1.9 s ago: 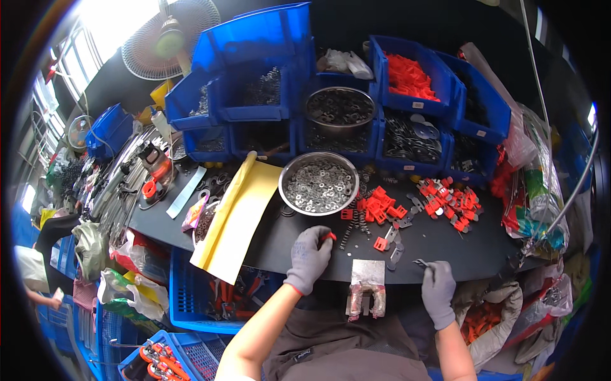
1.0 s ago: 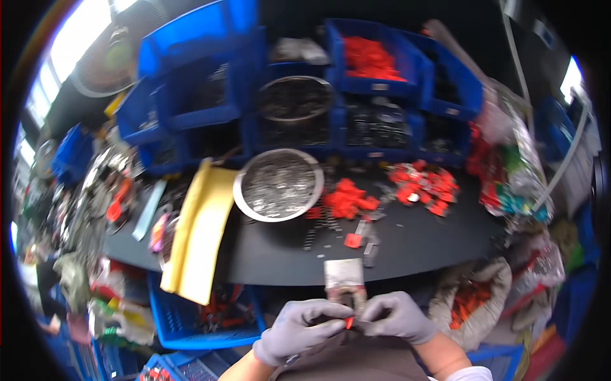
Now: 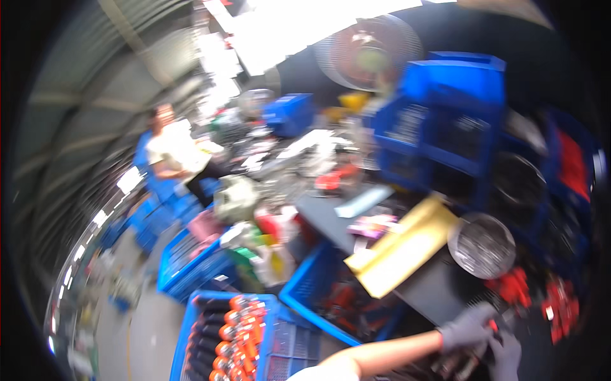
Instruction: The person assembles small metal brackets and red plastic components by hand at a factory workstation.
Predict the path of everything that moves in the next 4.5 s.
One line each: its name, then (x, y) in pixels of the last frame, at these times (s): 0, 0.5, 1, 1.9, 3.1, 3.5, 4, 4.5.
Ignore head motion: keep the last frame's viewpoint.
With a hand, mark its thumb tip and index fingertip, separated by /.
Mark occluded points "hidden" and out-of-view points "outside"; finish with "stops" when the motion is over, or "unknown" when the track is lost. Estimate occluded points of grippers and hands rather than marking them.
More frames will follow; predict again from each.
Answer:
red plastic clip: (494, 326) (476, 316) (477, 343) (568, 287) hidden hidden hidden hidden
flat metal bracket: hidden (500, 319) (490, 346) (568, 297) hidden hidden hidden hidden
red plastic clip: hidden hidden hidden hidden (462, 296) (460, 326) (493, 335) (563, 282)
flat metal bracket: hidden hidden hidden hidden (507, 322) (469, 334) (498, 341) (566, 289)
left hand: (483, 326)/(485, 316) (472, 317)/(478, 307) (472, 342)/(480, 331) (467, 297)/(486, 275) (460, 298)/(458, 291) (459, 330)/(462, 323) (477, 333)/(480, 325) (483, 295)/(491, 291)
right hand: (489, 348)/(489, 335) (505, 323)/(509, 318) (494, 352)/(499, 353) (566, 296)/(564, 297) (506, 330)/(512, 325) (474, 343)/(477, 340) (504, 339)/(502, 341) (567, 289)/(566, 292)

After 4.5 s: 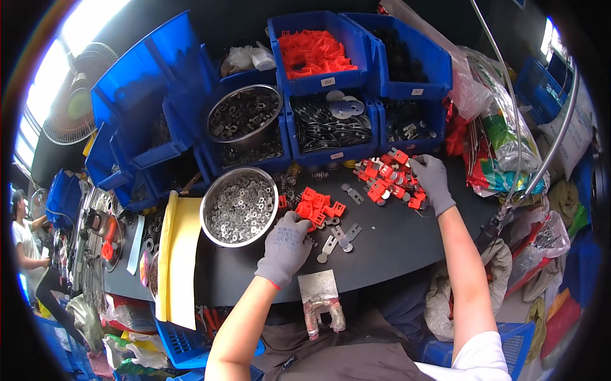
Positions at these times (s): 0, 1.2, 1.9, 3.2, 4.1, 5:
flat metal bracket: hidden (379, 230) (328, 260) hidden hidden hidden
red plastic clip: hidden hidden hidden hidden (300, 270) (417, 164)
flat metal bracket: hidden hidden hidden hidden (322, 262) (425, 168)
left hand: (303, 236)/(308, 226) (311, 218)/(310, 210) (300, 266)/(300, 247) (323, 221)/(322, 204) (301, 275)/(299, 258) (344, 210)/(335, 201)
right hand: (410, 160)/(413, 163) (382, 234)/(384, 231) (341, 267)/(347, 262) (405, 194)/(409, 184) (343, 267)/(345, 261) (424, 169)/(423, 173)

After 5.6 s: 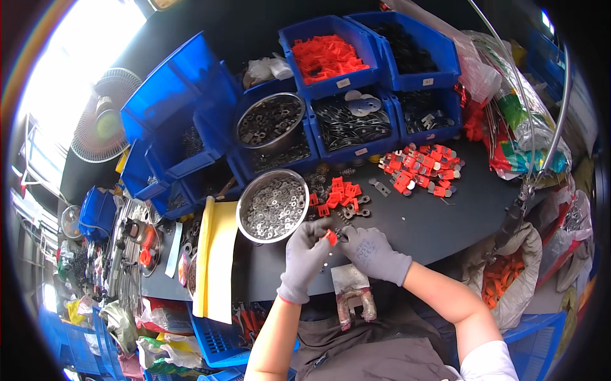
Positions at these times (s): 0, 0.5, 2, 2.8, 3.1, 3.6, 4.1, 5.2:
red plastic clip: (330, 237) (311, 265) hidden hidden hidden hidden hidden hidden
flat metal bracket: (342, 236) (339, 259) hidden hidden hidden hidden hidden hidden
handful of metal brackets: hidden hidden hidden hidden hidden (426, 110) (436, 117) (378, 235)
left hand: (326, 236)/(327, 229) (307, 268)/(303, 245) (320, 272)/(313, 258) (323, 270)/(319, 261) (322, 270)/(319, 263) (327, 269)/(325, 262) (330, 268)/(326, 260) (357, 234)/(349, 224)
right hand: (352, 250)/(345, 245) (355, 262)/(358, 255) (420, 124)/(435, 105) (408, 114)/(410, 96) (421, 107)/(418, 100) (431, 95)/(433, 95) (438, 111)/(436, 109) (389, 240)/(398, 220)

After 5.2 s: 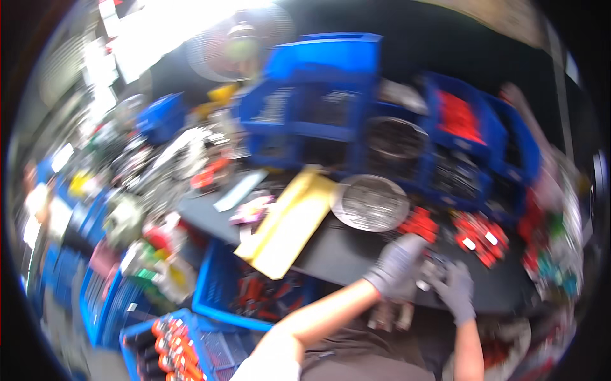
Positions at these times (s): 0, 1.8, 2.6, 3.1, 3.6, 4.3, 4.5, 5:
red plastic clip: hidden (412, 296) (490, 226) hidden hidden hidden hidden hidden
flat metal bracket: hidden (427, 302) (496, 232) hidden hidden hidden hidden hidden
red plastic clip: hidden hidden hidden (407, 255) (411, 281) (482, 259) stops
flat metal bracket: hidden hidden hidden (450, 263) (426, 283) (487, 266) (488, 263) hidden
left hand: (425, 258)/(425, 248) (416, 298)/(421, 290) (415, 239)/(425, 234) (406, 258)/(409, 247) (409, 284)/(412, 274) (413, 230)/(422, 219) (410, 231)/(412, 225) (410, 246)/(417, 234)
right hand: (436, 278)/(449, 267) (436, 312)/(438, 308) (494, 235)/(497, 238) (450, 272)/(452, 269) (430, 288)/(432, 284) (488, 268)/(487, 269) (492, 263)/(493, 260) (442, 297)/(441, 292)

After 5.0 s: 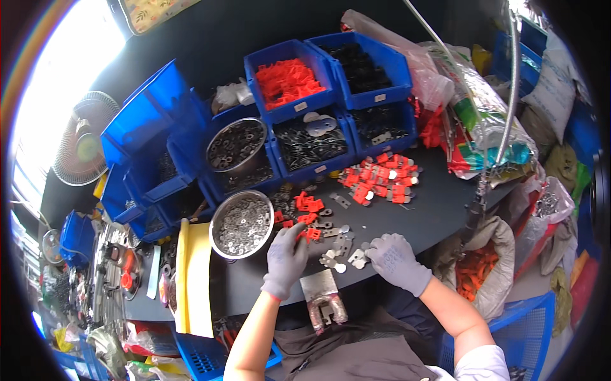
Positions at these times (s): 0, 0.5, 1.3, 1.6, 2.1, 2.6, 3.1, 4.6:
red plastic clip: (304, 233) (312, 274) (341, 307) (410, 176) hidden hidden hidden hidden
flat metal bracket: (367, 248) (359, 256) (352, 307) (419, 179) hidden hidden hidden hidden
red plastic clip: hidden (311, 234) (311, 234) (310, 238) (308, 243) (294, 276) (314, 286) hidden
flat metal bracket: hidden hidden (360, 249) (360, 249) (356, 253) (312, 273) (328, 288) hidden
left hand: (303, 239)/(302, 223) (309, 275)/(308, 265) (337, 309)/(341, 299) (313, 239)/(319, 225) (312, 250)/(313, 233) (296, 277)/(294, 261) (316, 288)/(317, 277) (311, 235)/(306, 228)
right hand: (376, 259)/(371, 255) (359, 262)/(359, 257) (359, 314)/(355, 306) (419, 178)/(419, 181) (366, 250)/(360, 246) (321, 277)/(324, 273) (338, 292)/(336, 285) (364, 217)/(364, 211)

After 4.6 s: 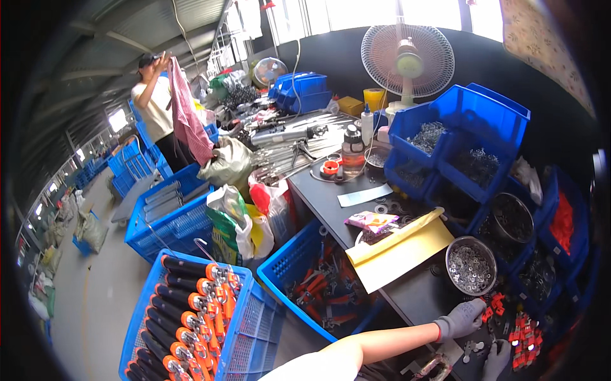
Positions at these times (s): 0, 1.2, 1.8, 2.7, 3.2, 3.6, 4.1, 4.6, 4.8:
red plastic clip: hidden hidden hidden (480, 336) (477, 352) (476, 360) (511, 365) (515, 364) (519, 363)
left hand: (481, 317)/(485, 311) (472, 358)/(475, 357) (480, 319)/(484, 312) (475, 338)/(478, 333) (475, 356)/(479, 350) (476, 367)/(481, 360) (468, 322)/(478, 311) (494, 297)/(494, 292) (490, 304)/(491, 301)
right hand: (497, 345)/(500, 343) (477, 368)/(474, 369) (502, 348)/(507, 338) (486, 354)/(487, 350) (481, 362)/(482, 356) (476, 374)/(475, 374) (509, 376)/(509, 378) (509, 374)/(513, 372) (485, 357)/(491, 348)

